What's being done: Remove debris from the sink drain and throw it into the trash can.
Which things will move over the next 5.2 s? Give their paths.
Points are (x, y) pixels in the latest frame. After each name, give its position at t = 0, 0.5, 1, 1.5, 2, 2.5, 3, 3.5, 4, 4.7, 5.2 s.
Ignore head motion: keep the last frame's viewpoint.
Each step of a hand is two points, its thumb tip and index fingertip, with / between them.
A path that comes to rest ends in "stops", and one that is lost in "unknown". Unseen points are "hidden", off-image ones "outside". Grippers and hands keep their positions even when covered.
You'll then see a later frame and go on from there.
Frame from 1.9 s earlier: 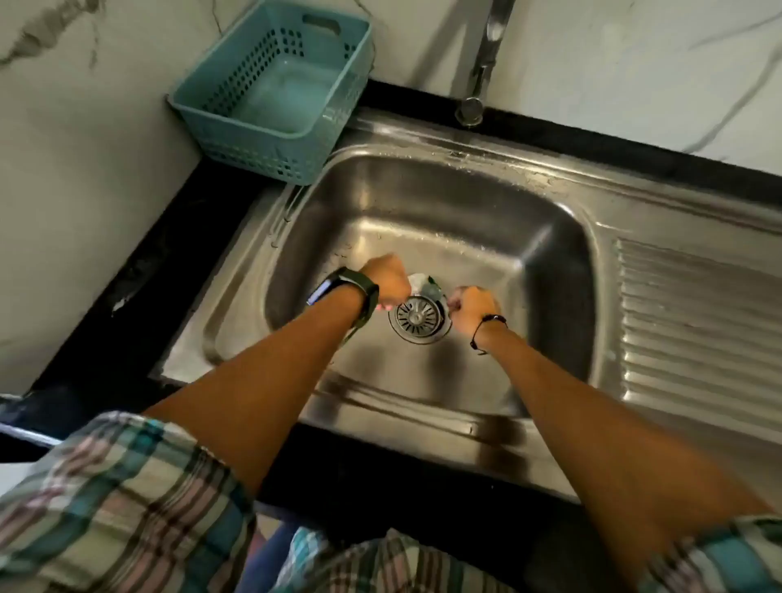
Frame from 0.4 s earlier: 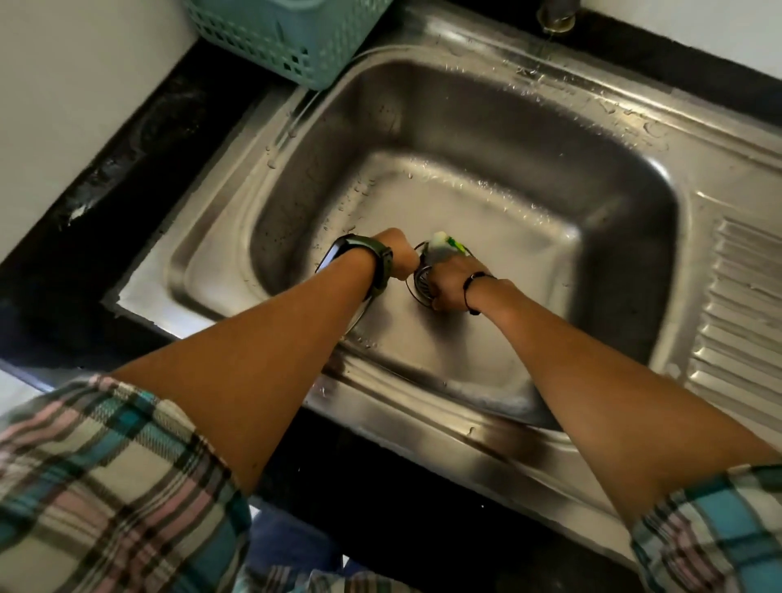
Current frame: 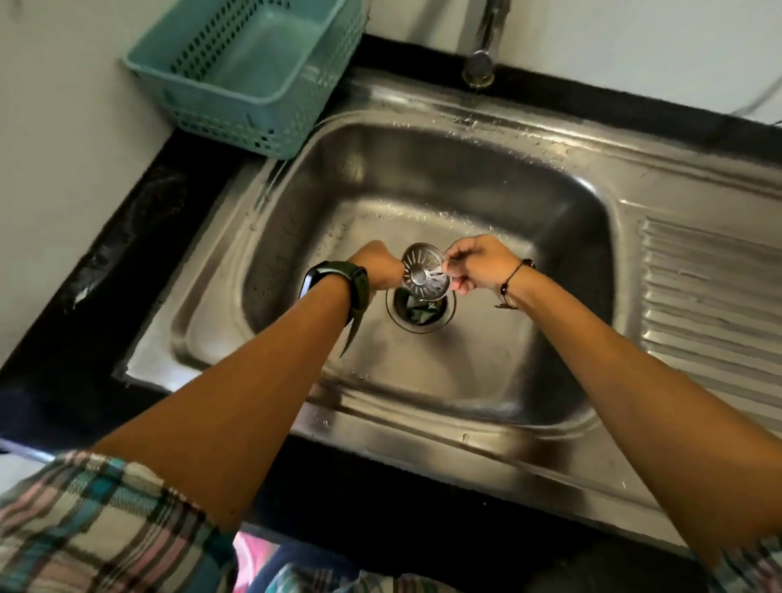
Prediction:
round slotted metal drain cover: (425, 271) (651, 294) (696, 325) (709, 326) stops
crumpled wrapper scraps: (422, 311) (422, 311) (422, 311) (422, 311) (422, 311) (412, 293) (415, 296) (414, 262) (378, 258) (396, 253) (394, 246)
left hand: (398, 276)/(399, 272) (618, 271)/(643, 259) (723, 304)/(697, 301) (558, 260)/(569, 261) (384, 251)/(388, 251) (392, 245)/(398, 250) (390, 252)/(399, 250) (405, 274)/(393, 257) (360, 275)/(370, 273) (383, 265)/(389, 270) (400, 252)/(405, 248)
right hand: (448, 270)/(444, 268) (705, 315)/(724, 301) (765, 339)/(770, 347) (657, 261)/(641, 253) (413, 279)/(412, 256) (413, 276)/(405, 261) (411, 287)/(400, 269) (414, 253)/(405, 248) (415, 302)/(415, 295) (427, 238)/(426, 238) (409, 247)/(398, 245)

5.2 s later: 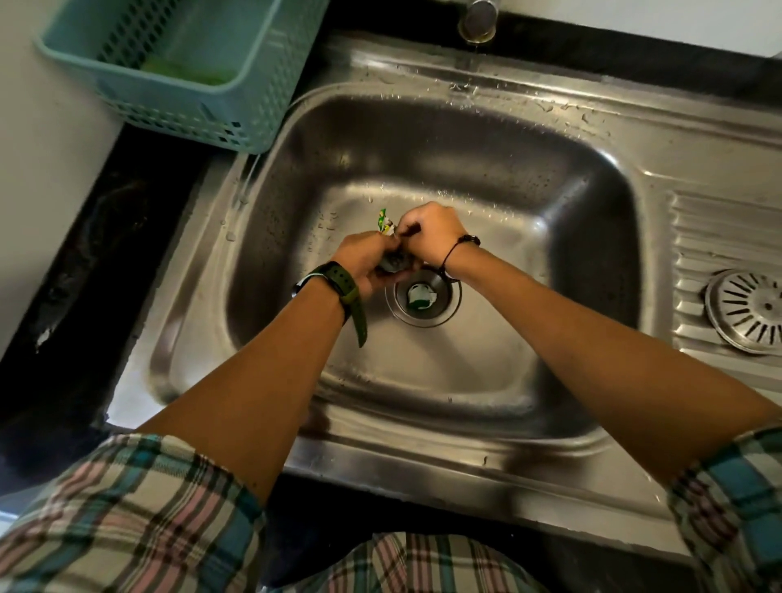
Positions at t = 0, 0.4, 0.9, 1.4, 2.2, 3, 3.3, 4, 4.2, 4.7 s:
crumpled wrapper scraps: (392, 247) (373, 255) (374, 262) (374, 263) (374, 234) outside outside outside outside (254, 533)
left hand: (399, 247)/(404, 243) (374, 264)/(381, 251) (377, 262)/(382, 255) (373, 264)/(378, 257) (377, 251)/(388, 231) outside outside outside outside (320, 579)/(320, 577)
right hand: (408, 239)/(395, 238) (427, 266)/(425, 268) (418, 307)/(412, 297) (419, 306)/(416, 303) (381, 239)/(377, 226) outside outside outside outside (248, 542)/(248, 533)

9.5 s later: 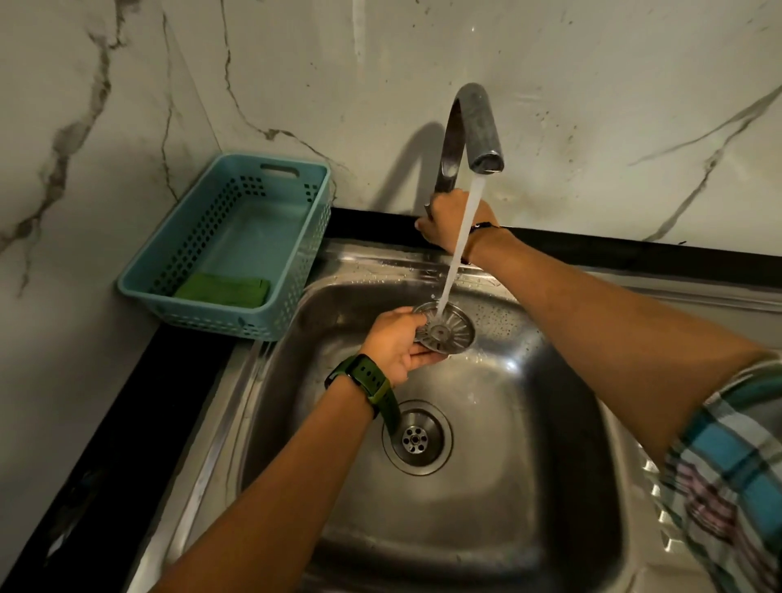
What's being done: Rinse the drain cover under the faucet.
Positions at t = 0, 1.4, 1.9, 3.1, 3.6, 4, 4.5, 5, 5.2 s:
round slotted metal drain cover: (444, 328) (447, 327) (429, 323) (429, 328) (429, 332) (439, 329) (437, 323) (437, 350) (459, 326)
left hand: (427, 317)/(435, 311) (427, 306)/(430, 315) (404, 311)/(412, 312) (410, 324)/(415, 308) (404, 339)/(408, 321) (409, 339)/(416, 323) (414, 310)/(417, 308) (409, 359)/(418, 350) (432, 323)/(434, 313)
right hand: (421, 217)/(440, 222) (434, 317)/(428, 313) (432, 307)/(427, 302) (456, 352)/(438, 349) (451, 317)/(444, 301) (465, 319)/(448, 304) (450, 319)/(444, 315) (454, 335)/(442, 323) (471, 320)/(463, 311)

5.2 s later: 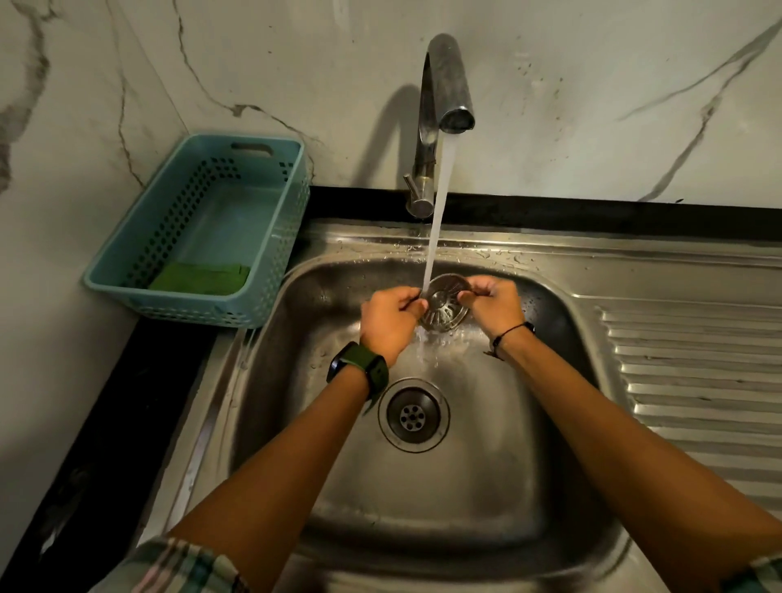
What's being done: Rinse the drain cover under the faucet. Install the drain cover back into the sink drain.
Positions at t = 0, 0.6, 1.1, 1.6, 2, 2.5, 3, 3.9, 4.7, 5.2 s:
round slotted metal drain cover: (445, 302) (426, 327) (420, 313) (432, 322) (423, 315) (415, 376) (420, 414) (412, 416) stops
left hand: (420, 301)/(422, 290) (401, 330)/(407, 324) (400, 313)/(404, 308) (410, 324)/(413, 320) (400, 320)/(403, 314) (392, 378)/(391, 376) (380, 411)/(383, 413) (384, 380)/(393, 385) (141, 237)/(155, 234) (108, 259)/(125, 244)
right hand: (461, 295)/(452, 286) (441, 319)/(433, 318) (431, 224)/(423, 229) (400, 169)/(419, 183) (415, 170)/(420, 197) (444, 355)/(441, 359) (447, 402)/(449, 399) (437, 389)/(439, 383) (200, 210)/(179, 215) (194, 269)/(197, 266)

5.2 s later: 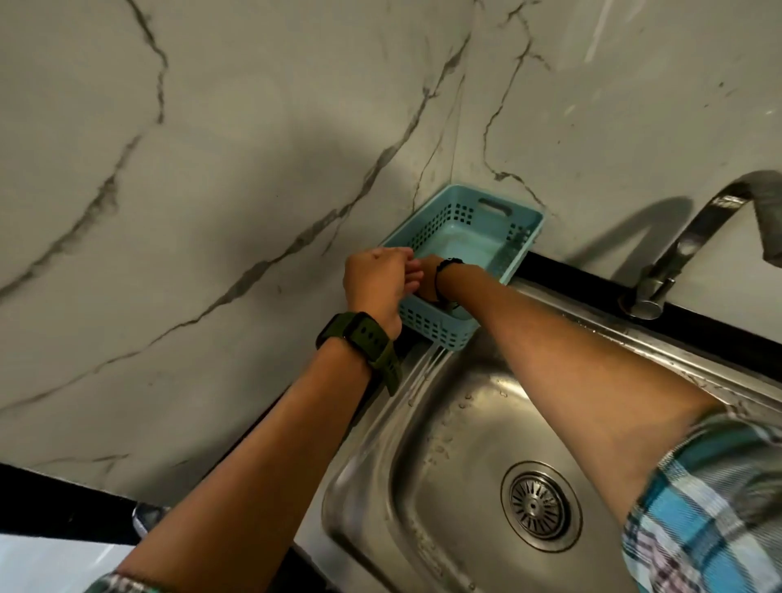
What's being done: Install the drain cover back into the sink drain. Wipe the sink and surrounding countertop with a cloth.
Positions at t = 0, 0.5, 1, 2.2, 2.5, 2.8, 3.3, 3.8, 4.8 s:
green cloth: (438, 288) (429, 275) (504, 271) (529, 309) (565, 325) (630, 346) (643, 358) (600, 336) outside
left hand: (401, 259)/(415, 253) (389, 261)/(401, 256) (473, 250)/(451, 239) (532, 402)/(542, 379) (544, 393)/(551, 372) (531, 385)/(545, 370) (550, 390)/(563, 377) (569, 395)/(581, 379) (673, 452)/(694, 439)
right hand: (417, 283)/(416, 280) (420, 266)/(424, 276) (532, 269)/(504, 256) (517, 337)/(506, 292) (551, 346)/(549, 303) (598, 368)/(624, 321) (634, 389)/(629, 334) (572, 356)/(581, 311) outside

